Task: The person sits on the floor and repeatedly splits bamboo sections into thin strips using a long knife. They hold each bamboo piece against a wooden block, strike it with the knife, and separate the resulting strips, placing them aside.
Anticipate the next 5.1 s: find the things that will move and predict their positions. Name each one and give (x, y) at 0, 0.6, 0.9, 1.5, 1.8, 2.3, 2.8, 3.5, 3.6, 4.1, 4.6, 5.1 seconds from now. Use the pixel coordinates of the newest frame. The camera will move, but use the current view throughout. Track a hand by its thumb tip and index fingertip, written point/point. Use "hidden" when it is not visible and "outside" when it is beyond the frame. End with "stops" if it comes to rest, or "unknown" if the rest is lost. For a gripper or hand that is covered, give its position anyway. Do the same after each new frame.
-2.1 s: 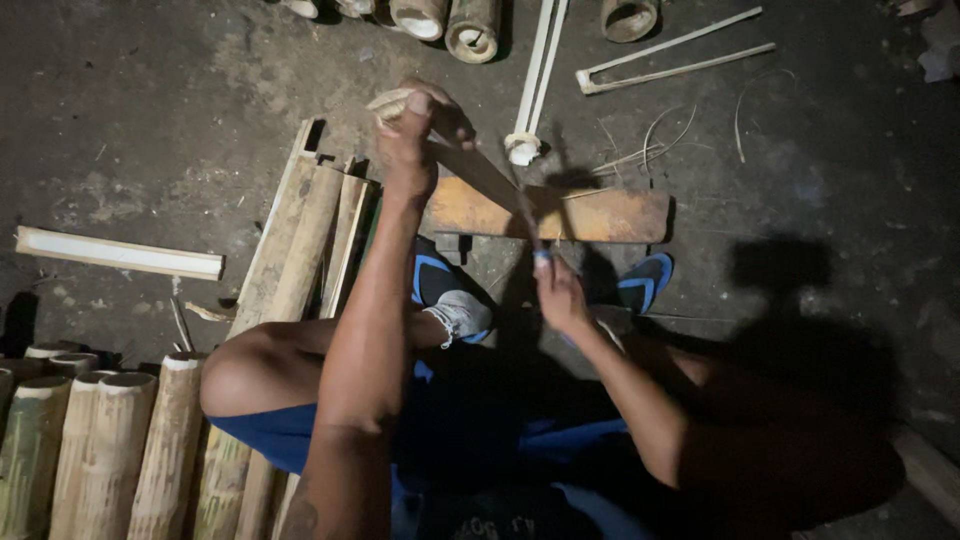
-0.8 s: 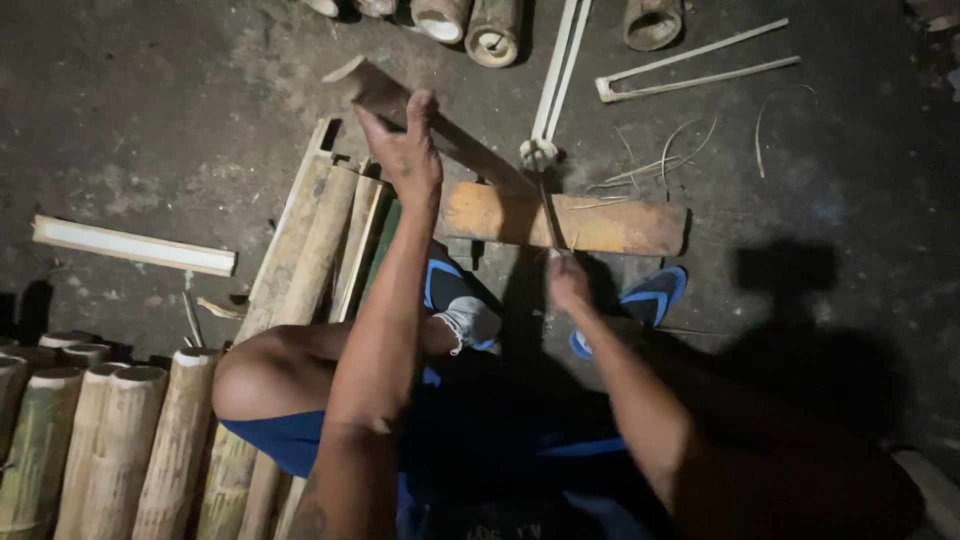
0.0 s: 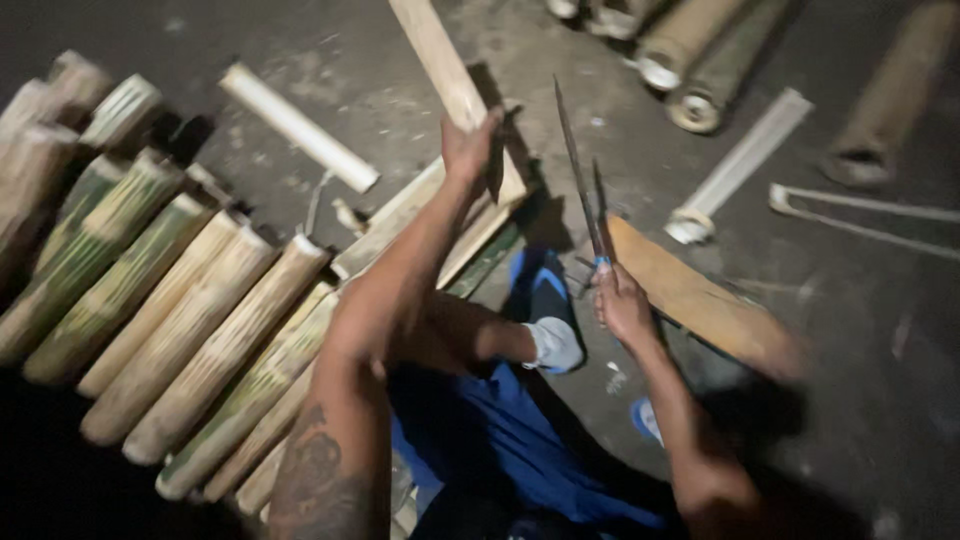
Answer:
long knife with blue handle: (583, 195) (459, 205) (459, 201) (633, 162) (820, 228) (935, 306) (928, 305) (930, 285) (934, 287) outside outside (854, 256)
tan bamboo slat: (453, 83) (319, 145) stops
tan bamboo slat: (464, 212) (464, 212) (464, 212) (491, 104) (733, 129) (815, 329) (819, 340) (846, 352) (850, 360) (860, 379) (882, 359) (881, 317)
left hand: (502, 126)/(477, 118) (374, 182)/(348, 185) (416, 205)/(407, 194) (502, 137)/(479, 91) (716, 207)/(716, 124) (799, 365)/(869, 292) (805, 373)/(872, 300) (824, 394)/(884, 317) (818, 397)/(877, 317) (837, 402)/(912, 323) (933, 129)/(928, 94) (896, 145)/(839, 140)
right hand: (606, 267)/(598, 284) (495, 256)/(508, 268) (493, 259)/(507, 271) (620, 262)/(629, 246) (766, 335)/(785, 308) (847, 450)/(906, 415) (840, 453)/(880, 416) (877, 471)/(921, 464) (869, 461)/(912, 461) (874, 479)/(931, 471) (924, 455)/outside (853, 404)/(875, 388)

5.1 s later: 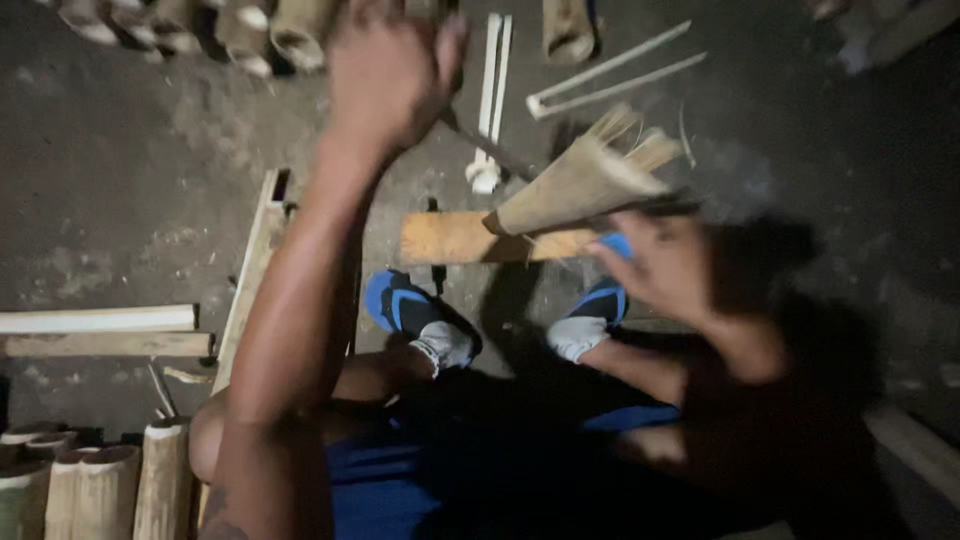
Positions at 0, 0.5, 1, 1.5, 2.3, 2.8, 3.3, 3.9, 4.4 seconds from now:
long knife with blue handle: (510, 162) (515, 189) (509, 224) (498, 229) (543, 241) (490, 239) (519, 181) (497, 202) (494, 232)
tan bamboo slat: (567, 191) (661, 171) (476, 167) (452, 157) (518, 81) (365, 188) (455, 211) (466, 220) (454, 182)
forked bamboo offcut: (630, 143) (716, 89) (537, 134) (567, 137) (594, 116) (522, 165) (593, 144) (570, 131) (551, 132)
left hand: (449, 73)/(431, 88) (452, 120)/(436, 114) (449, 139)/(461, 107) (409, 69)/(435, 71) (531, 104)/(495, 51) (262, 144)/(207, 99) (426, 99)/(369, 52) (433, 114)/(386, 60) (420, 98)/(376, 40)
right hand: (603, 264)/(612, 240) (590, 265)/(594, 239) (519, 276)/(528, 266) (484, 274)/(486, 278) (534, 267)/(543, 244) (486, 293)/(494, 286) (530, 251)/(538, 232) (525, 246)/(535, 235) (517, 274)/(527, 254)

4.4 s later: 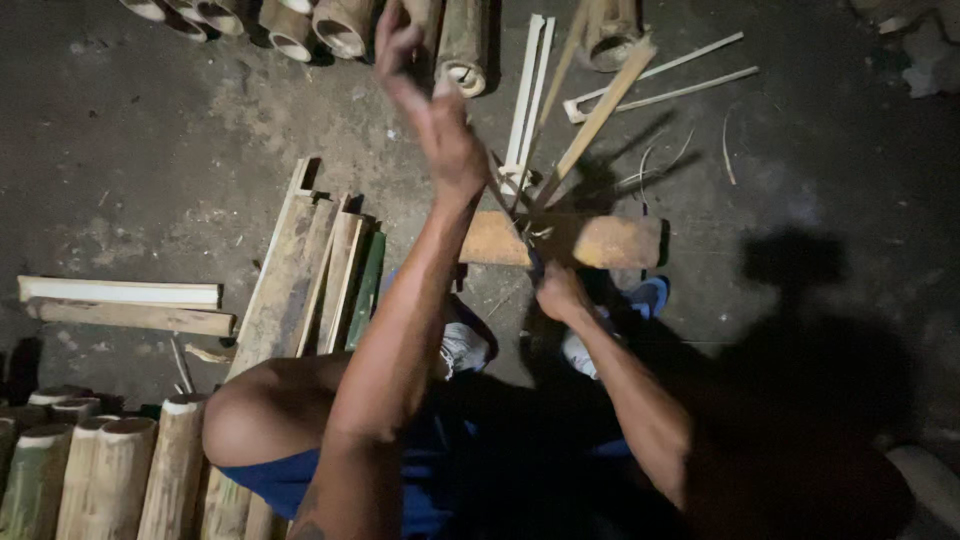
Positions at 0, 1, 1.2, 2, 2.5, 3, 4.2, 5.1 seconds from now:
long knife with blue handle: (514, 222) (532, 230) (532, 229) (507, 149) (547, 237) (536, 234) (517, 140) (511, 152)
tan bamboo slat: (487, 165) (513, 198) (489, 163) (491, 181) (479, 186) (467, 173) (512, 169) (495, 162)
forked bamboo offcut: (582, 123) (640, 137) (684, 150) (687, 162) stops
left hand: (461, 77)/(422, 16) (483, 84)/(444, 26) (445, 73)/(430, 39) (483, 132)/(477, 113) (463, 120)/(461, 107) (419, 105)/(416, 89) (492, 116)/(471, 111) (492, 107)/(470, 89)
right hand: (535, 266)/(546, 246) (544, 270)/(554, 252) (551, 288)/(558, 279) (550, 254)/(537, 268) (557, 265)/(562, 265) (537, 264)/(548, 258) (540, 249)/(538, 267) (558, 268)/(557, 273)

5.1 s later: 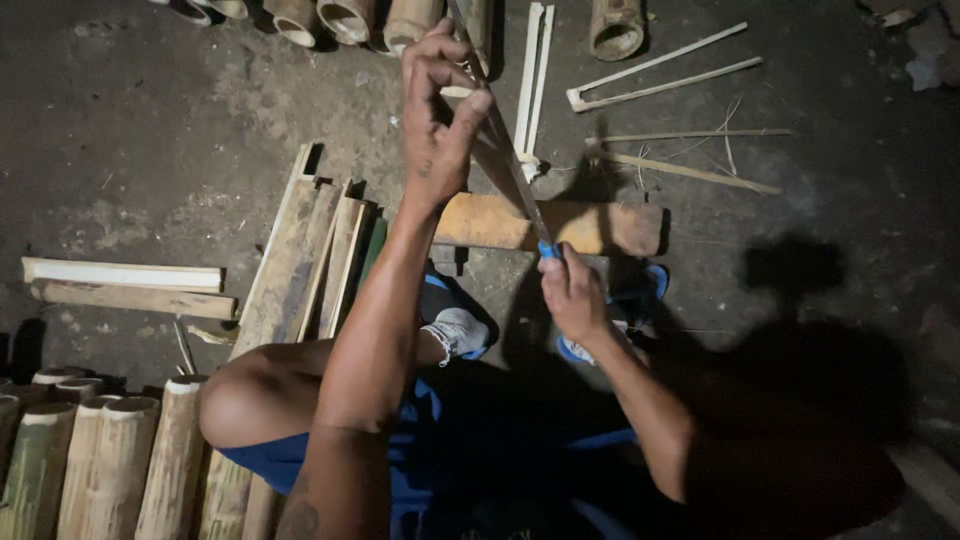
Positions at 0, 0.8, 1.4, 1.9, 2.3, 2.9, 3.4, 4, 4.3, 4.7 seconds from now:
long knife with blue handle: (507, 150) (545, 241) (524, 226) (533, 215) (533, 224) (508, 198) (519, 221) (473, 189) (539, 224) (480, 201)
tan bamboo slat: (489, 153) (506, 241) (447, 177) (441, 185) (443, 187) (445, 161) (430, 163) (431, 166) (413, 168) (359, 154)
left hand: (486, 99)/(465, 84) (497, 205)/(489, 197) (391, 134)/(403, 124) (375, 132)/(399, 137) (346, 137)/(381, 135) (429, 138)/(362, 95) (416, 126)/(364, 96) (406, 116)/(332, 129) (416, 147)/(366, 144) (396, 182)/(363, 174)
right hand: (553, 264)/(552, 269) (558, 279)/(558, 292) (545, 273)/(544, 281) (547, 256)/(552, 262) (544, 265)/(552, 265) (543, 262)/(542, 273) (538, 265)/(543, 268) (526, 275)/(531, 268) (559, 271)/(565, 277) (514, 259)/(514, 276)

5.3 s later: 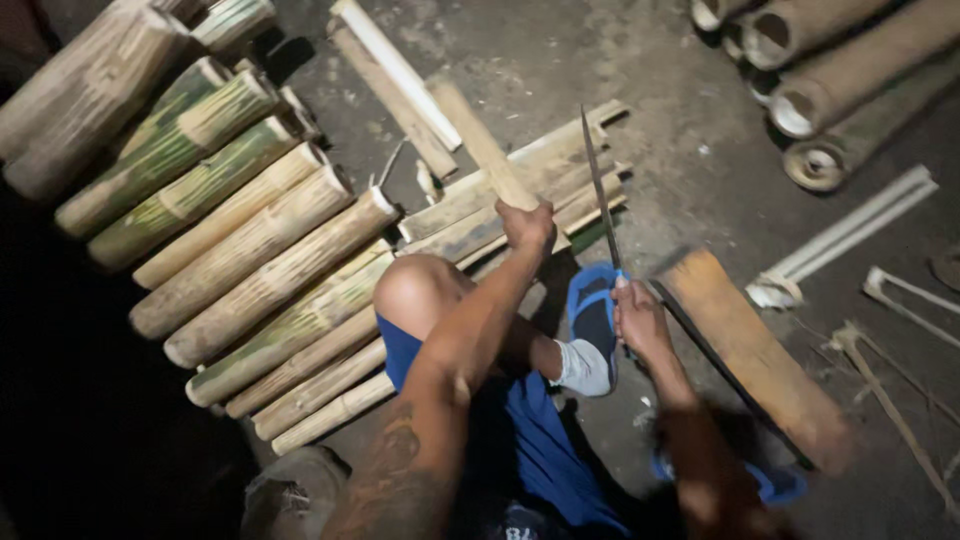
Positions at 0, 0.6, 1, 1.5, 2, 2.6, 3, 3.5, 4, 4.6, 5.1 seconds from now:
long knife with blue handle: (605, 207) (557, 199) (594, 215) (726, 261) outside outside outside outside outside outside (878, 283)
tan bamboo slat: (495, 162) (398, 96) stops
dark-stained bamboo slat: (473, 229) (473, 229) (500, 215) (876, 223) outside outside outside outside outside outside outside
left hand: (546, 200)/(500, 193) (499, 197)/(480, 179) (510, 209)/(506, 200) (639, 191)/(622, 140) (894, 409)/(956, 331) (913, 480)/outside (937, 492)/outside (959, 482)/outside outside outside (919, 193)/(899, 178)
right hand: (620, 282)/(613, 300) (586, 275)/(582, 293) (608, 288)/(599, 304) (700, 341)/(692, 352) outside outside outside outside outside (947, 466)/outside (863, 417)/(886, 398)

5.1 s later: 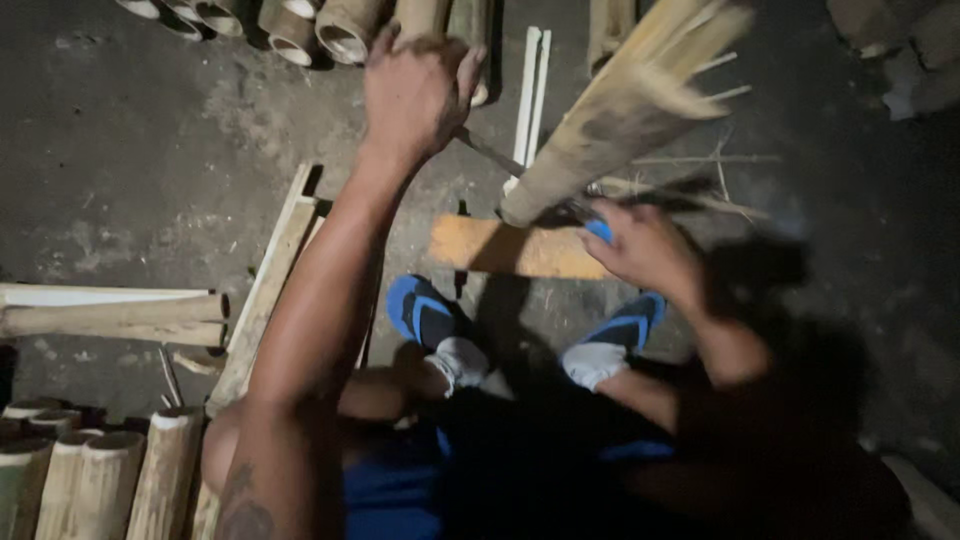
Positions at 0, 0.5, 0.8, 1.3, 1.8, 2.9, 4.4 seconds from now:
long knife with blue handle: (510, 165) (525, 240) (529, 232) (567, 215) (525, 256) (533, 232) (559, 268)
dark-stained bamboo slat: (607, 135) (498, 187) (482, 184) (535, 91) (420, 209) (509, 190) (443, 229)
forked bamboo offcut: (675, 52) (556, 148) (606, 149) (597, 108) (627, 155) (623, 123) (628, 170)
left hand: (461, 95)/(448, 92) (467, 184)/(475, 146) (431, 124)/(454, 121) (559, 107)/(527, 53) (324, 155)/(286, 105) (454, 100)/(419, 52) (371, 178)/(371, 167)
right hand: (593, 254)/(599, 226) (541, 286)/(551, 272) (528, 282)/(529, 283) (562, 262)/(562, 247) (523, 298)/(526, 294) (551, 281)/(561, 259) (556, 297)/(561, 304)

